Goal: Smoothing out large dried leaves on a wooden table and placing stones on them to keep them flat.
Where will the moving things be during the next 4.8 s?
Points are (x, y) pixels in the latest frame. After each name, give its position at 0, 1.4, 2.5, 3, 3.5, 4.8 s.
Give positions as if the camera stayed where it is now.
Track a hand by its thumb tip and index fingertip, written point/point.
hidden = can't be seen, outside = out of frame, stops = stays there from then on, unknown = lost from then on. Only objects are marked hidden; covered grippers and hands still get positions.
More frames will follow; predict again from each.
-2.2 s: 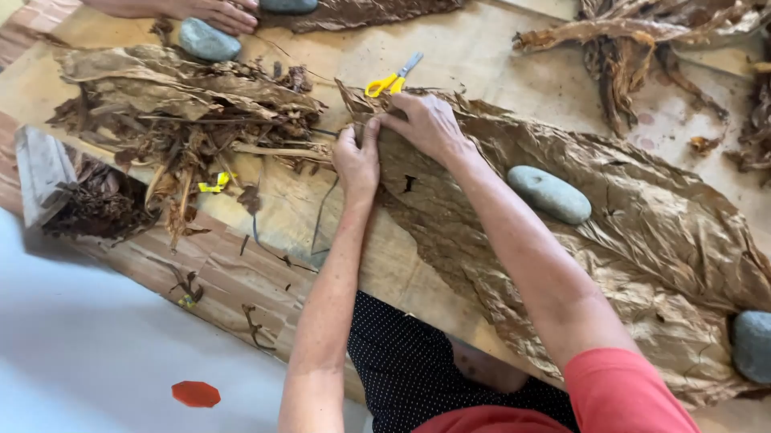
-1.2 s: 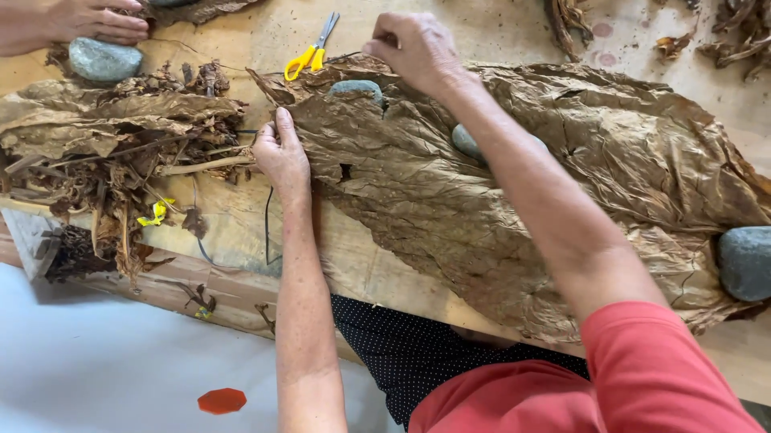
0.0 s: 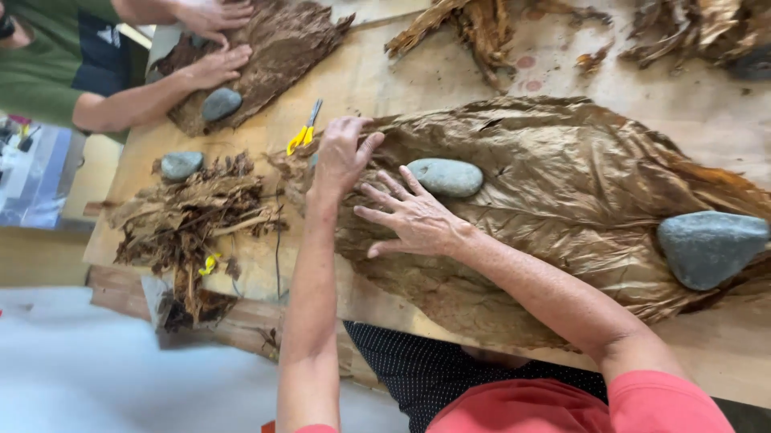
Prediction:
large tan dried leaf: (518, 216) (493, 214) (476, 210) (469, 210) (464, 209) (479, 212)
left hand: (377, 137)/(370, 125) (395, 125)/(390, 126) (389, 121)/(381, 133) (385, 118)/(379, 127) (396, 131)/(383, 133) (329, 153)/(324, 141)
right hand: (370, 255)/(355, 209) (403, 139)/(409, 121) (438, 98)/(458, 99) (450, 87)/(467, 102) (433, 111)/(443, 98) (441, 101)/(442, 98)

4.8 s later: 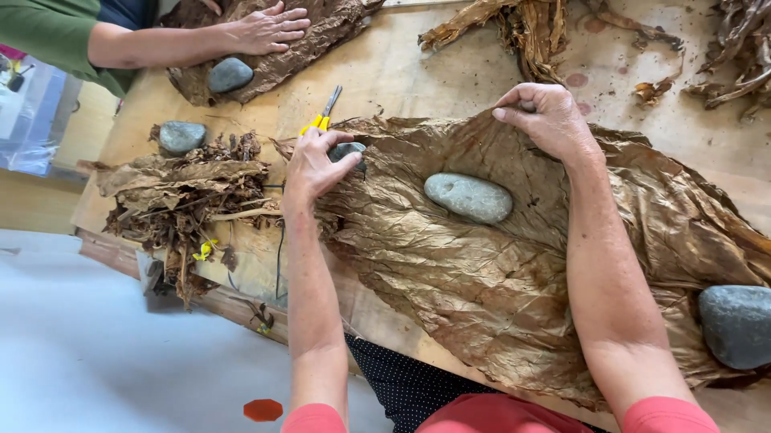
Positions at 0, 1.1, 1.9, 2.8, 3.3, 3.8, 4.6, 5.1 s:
chunky blue-green stone: (347, 155) (330, 144) (330, 184) stops
small flat blue-grey stone: hidden hidden hidden hidden hidden hidden (370, 136) (335, 112)
left hand: (356, 156)/(351, 141) (338, 140)/(317, 123) (342, 164)/(342, 151) (381, 170)/(376, 164) (382, 173)/(380, 165) (373, 171)/(378, 169) (369, 153)/(368, 142) (318, 103)/(332, 104)

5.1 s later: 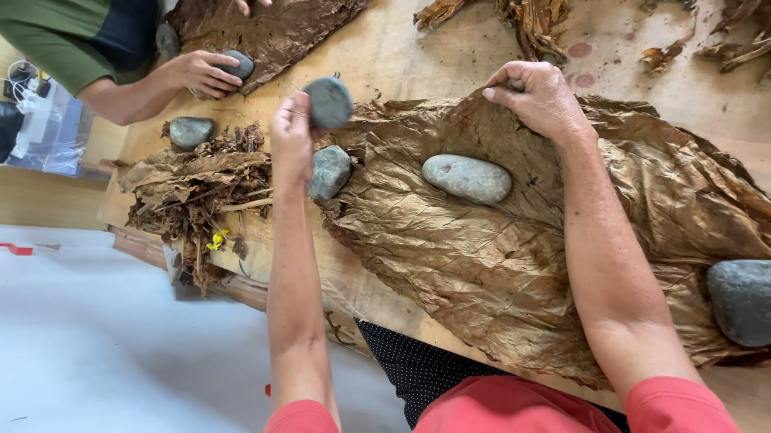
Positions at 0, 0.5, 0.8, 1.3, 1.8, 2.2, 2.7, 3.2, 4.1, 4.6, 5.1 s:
large tan dried leaf: (516, 231) (533, 240) (527, 232) (536, 234) (538, 232) (549, 231) (523, 229) (487, 252) (498, 238) (468, 240) (468, 240)
pale oblong stone: (466, 178) (466, 178) (466, 178) (466, 178) (466, 178) (466, 178) (466, 178) (470, 189) (485, 139) (502, 152) (493, 180)
small flat blue-grey stone: (326, 102) (410, 140) (400, 142) stops
left hand: (306, 95)/(322, 95) (411, 117)/(410, 100) (505, 100)/(484, 95) (544, 93)/(526, 85) (572, 90)/(559, 88) (618, 105)/(584, 95) (617, 96)/(584, 92) (497, 191)/(498, 158) (506, 168)/(483, 112) (531, 165)/(502, 123) (485, 355)/(492, 278)
right hand: (484, 96)/(488, 93) (487, 99)/(486, 86) (504, 92)/(499, 81) (591, 84)/(594, 71) (612, 94)/(621, 96) (618, 108)/(622, 102) (678, 126)/(689, 122) (551, 166)/(559, 130) (503, 219)/(539, 131) (532, 208)/(573, 146) outside

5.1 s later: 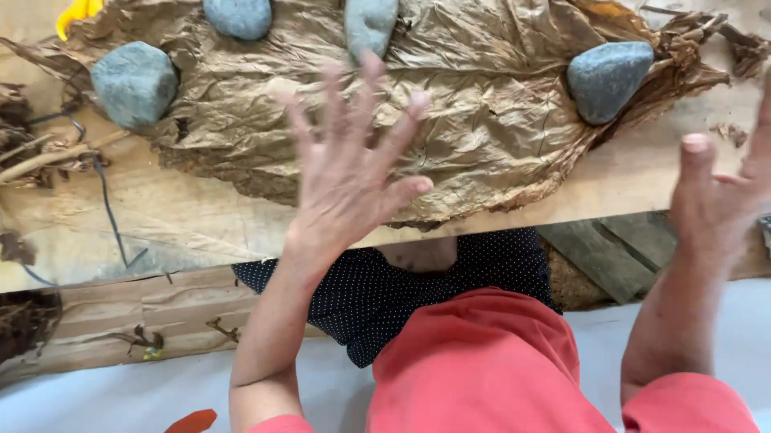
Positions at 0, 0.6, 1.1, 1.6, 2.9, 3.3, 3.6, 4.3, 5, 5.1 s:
left hand: (430, 188)/(411, 96) (427, 202)/(417, 138) (422, 201)/(413, 140) (416, 204)/(409, 140) (409, 207)/(404, 149) (413, 205)/(409, 145) (414, 202)/(410, 142) (412, 208)/(406, 146) (413, 202)/(409, 142) (414, 202)/(411, 143)
right hand: (683, 135)/(760, 80) (599, 143)/(640, 105) (600, 139)/(641, 103) (610, 138)/(659, 98) outside outside outside outside (664, 22)/(533, 84) (703, 55)/(539, 119)

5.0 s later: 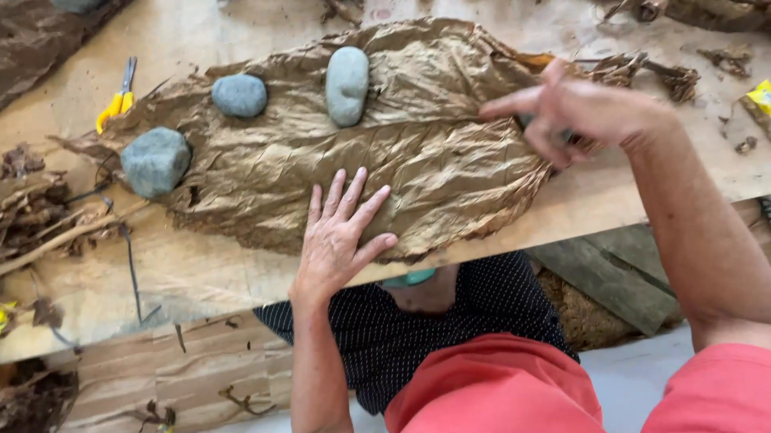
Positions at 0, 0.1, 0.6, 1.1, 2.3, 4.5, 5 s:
right hand: (561, 72)/(482, 129) (588, 92)/(487, 156) (624, 36)/outside (578, 83)/(516, 43) (485, 18)/(473, 14) outside unknown

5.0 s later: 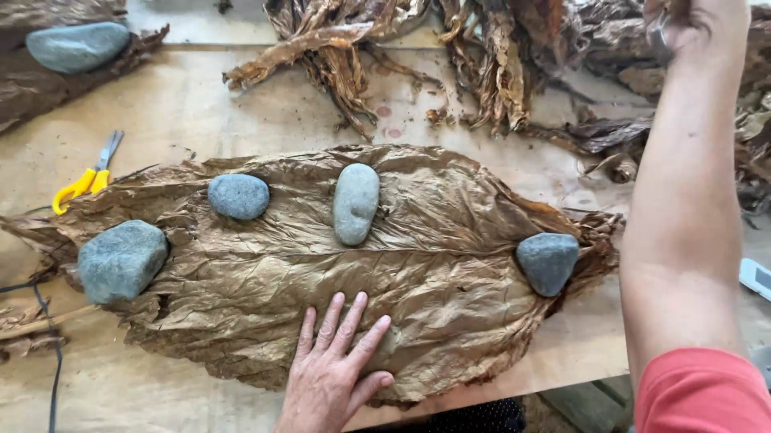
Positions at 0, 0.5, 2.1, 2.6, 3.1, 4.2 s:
dark brown folded leaf: (577, 73) (651, 84) (315, 221) (349, 220) (381, 218) (436, 238)
left hand: (394, 376)/(387, 318) (393, 386)/(388, 328) outside unknown

